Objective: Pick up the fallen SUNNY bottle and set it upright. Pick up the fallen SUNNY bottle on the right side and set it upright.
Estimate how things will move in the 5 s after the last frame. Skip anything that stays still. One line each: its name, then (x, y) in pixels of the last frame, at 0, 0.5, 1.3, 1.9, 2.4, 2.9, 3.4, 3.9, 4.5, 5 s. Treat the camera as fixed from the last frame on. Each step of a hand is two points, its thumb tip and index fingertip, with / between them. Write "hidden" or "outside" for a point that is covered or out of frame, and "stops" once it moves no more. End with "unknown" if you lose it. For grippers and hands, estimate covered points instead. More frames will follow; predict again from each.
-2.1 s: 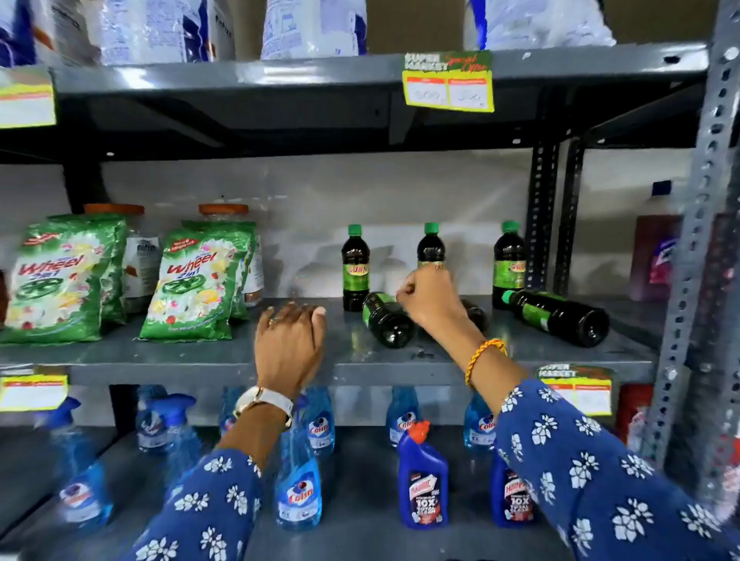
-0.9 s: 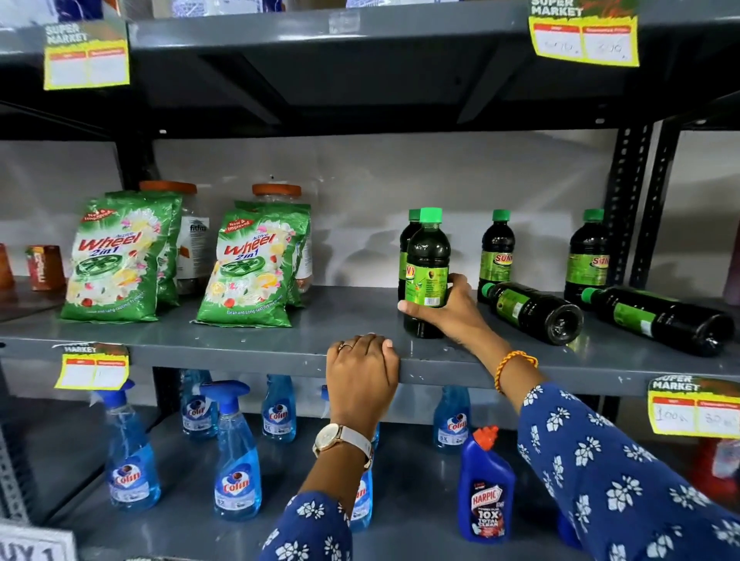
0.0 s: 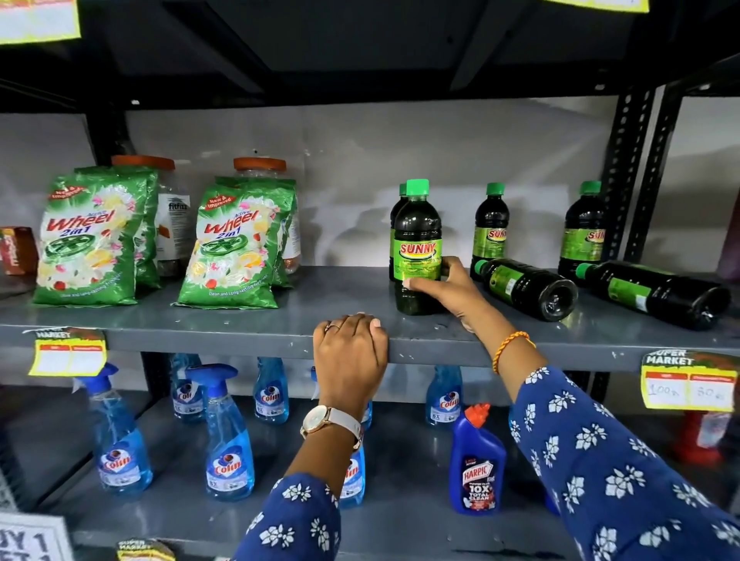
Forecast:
dark SUNNY bottle with green cap: (526, 288) (526, 288) (526, 288) (505, 281) (518, 254) (516, 254) (517, 253) (519, 252) (546, 261) (556, 261)
left hand: (369, 322)/(370, 336) (369, 321)/(370, 339) (368, 321)/(361, 310) (505, 323)/(498, 343) (508, 323)/(499, 336) (508, 322)/(499, 334) (508, 325)/(498, 333) (507, 324)/(498, 333) (511, 323)/(500, 340) (510, 324)/(500, 340)
right hand: (404, 283)/(425, 264) (409, 299)/(416, 281) (443, 271)/(469, 255) (516, 288)/(534, 273) (510, 282)/(541, 268) (512, 282)/(532, 264) (512, 283)/(543, 265) (516, 283)/(535, 267) (542, 299)/(544, 279) (544, 303)/(554, 283)

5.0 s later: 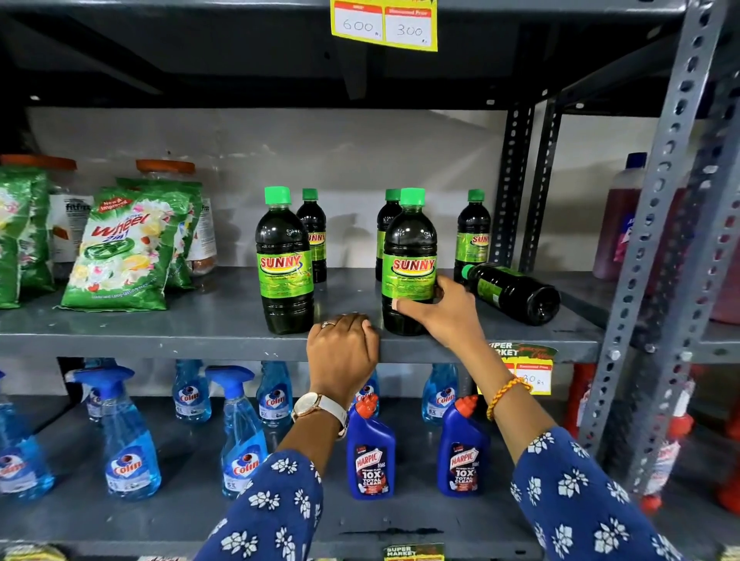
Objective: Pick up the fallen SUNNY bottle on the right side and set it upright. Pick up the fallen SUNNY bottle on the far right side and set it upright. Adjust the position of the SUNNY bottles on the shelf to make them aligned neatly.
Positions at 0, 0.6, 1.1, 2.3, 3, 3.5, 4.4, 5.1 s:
dark SUNNY bottle with green cap: (512, 291) (512, 291) (512, 270) (507, 256) (505, 256) (517, 264) (525, 267) (525, 267)
left hand: (363, 323)/(363, 337) (427, 339)/(431, 324) (497, 325)/(490, 339) (495, 328)/(490, 337) (497, 332)/(488, 334) (493, 332)/(487, 341) (440, 308)/(438, 283) (313, 302)/(267, 300)
right hand: (392, 303)/(407, 284) (479, 256)/(500, 257) (500, 283)/(520, 272) (495, 288)/(521, 264) (492, 290)/(510, 263) (505, 302)/(519, 272) (521, 300)/(563, 259) (380, 317)/(410, 281)

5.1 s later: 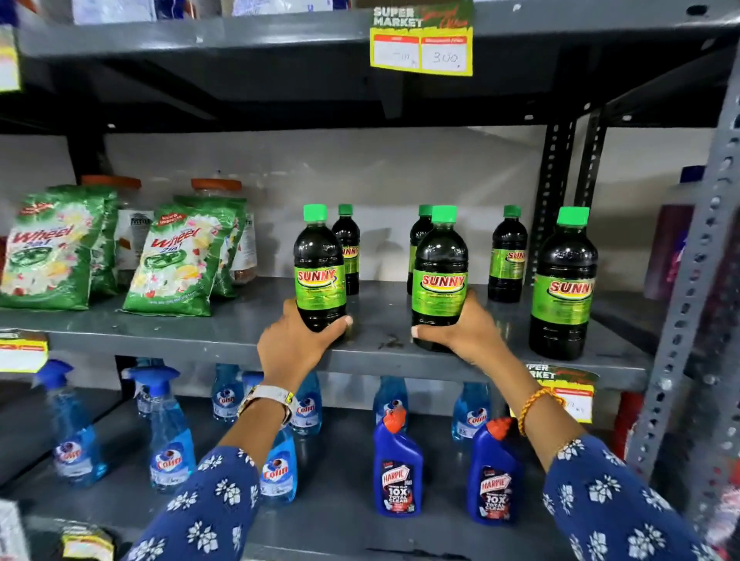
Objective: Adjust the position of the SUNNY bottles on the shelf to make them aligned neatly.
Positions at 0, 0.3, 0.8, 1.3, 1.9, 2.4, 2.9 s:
left hand: (345, 315)/(302, 311) (345, 314)/(302, 308) (346, 314)/(302, 306) (467, 314)/(392, 259) (462, 331)/(406, 310) (464, 333)/(411, 313) (469, 331)/(410, 313)
right hand: (410, 332)/(441, 297) (409, 331)/(439, 298) (407, 331)/(436, 297) (550, 295)/(625, 268) (533, 329)/(542, 310) (533, 330)/(549, 315) (532, 331)/(548, 314)

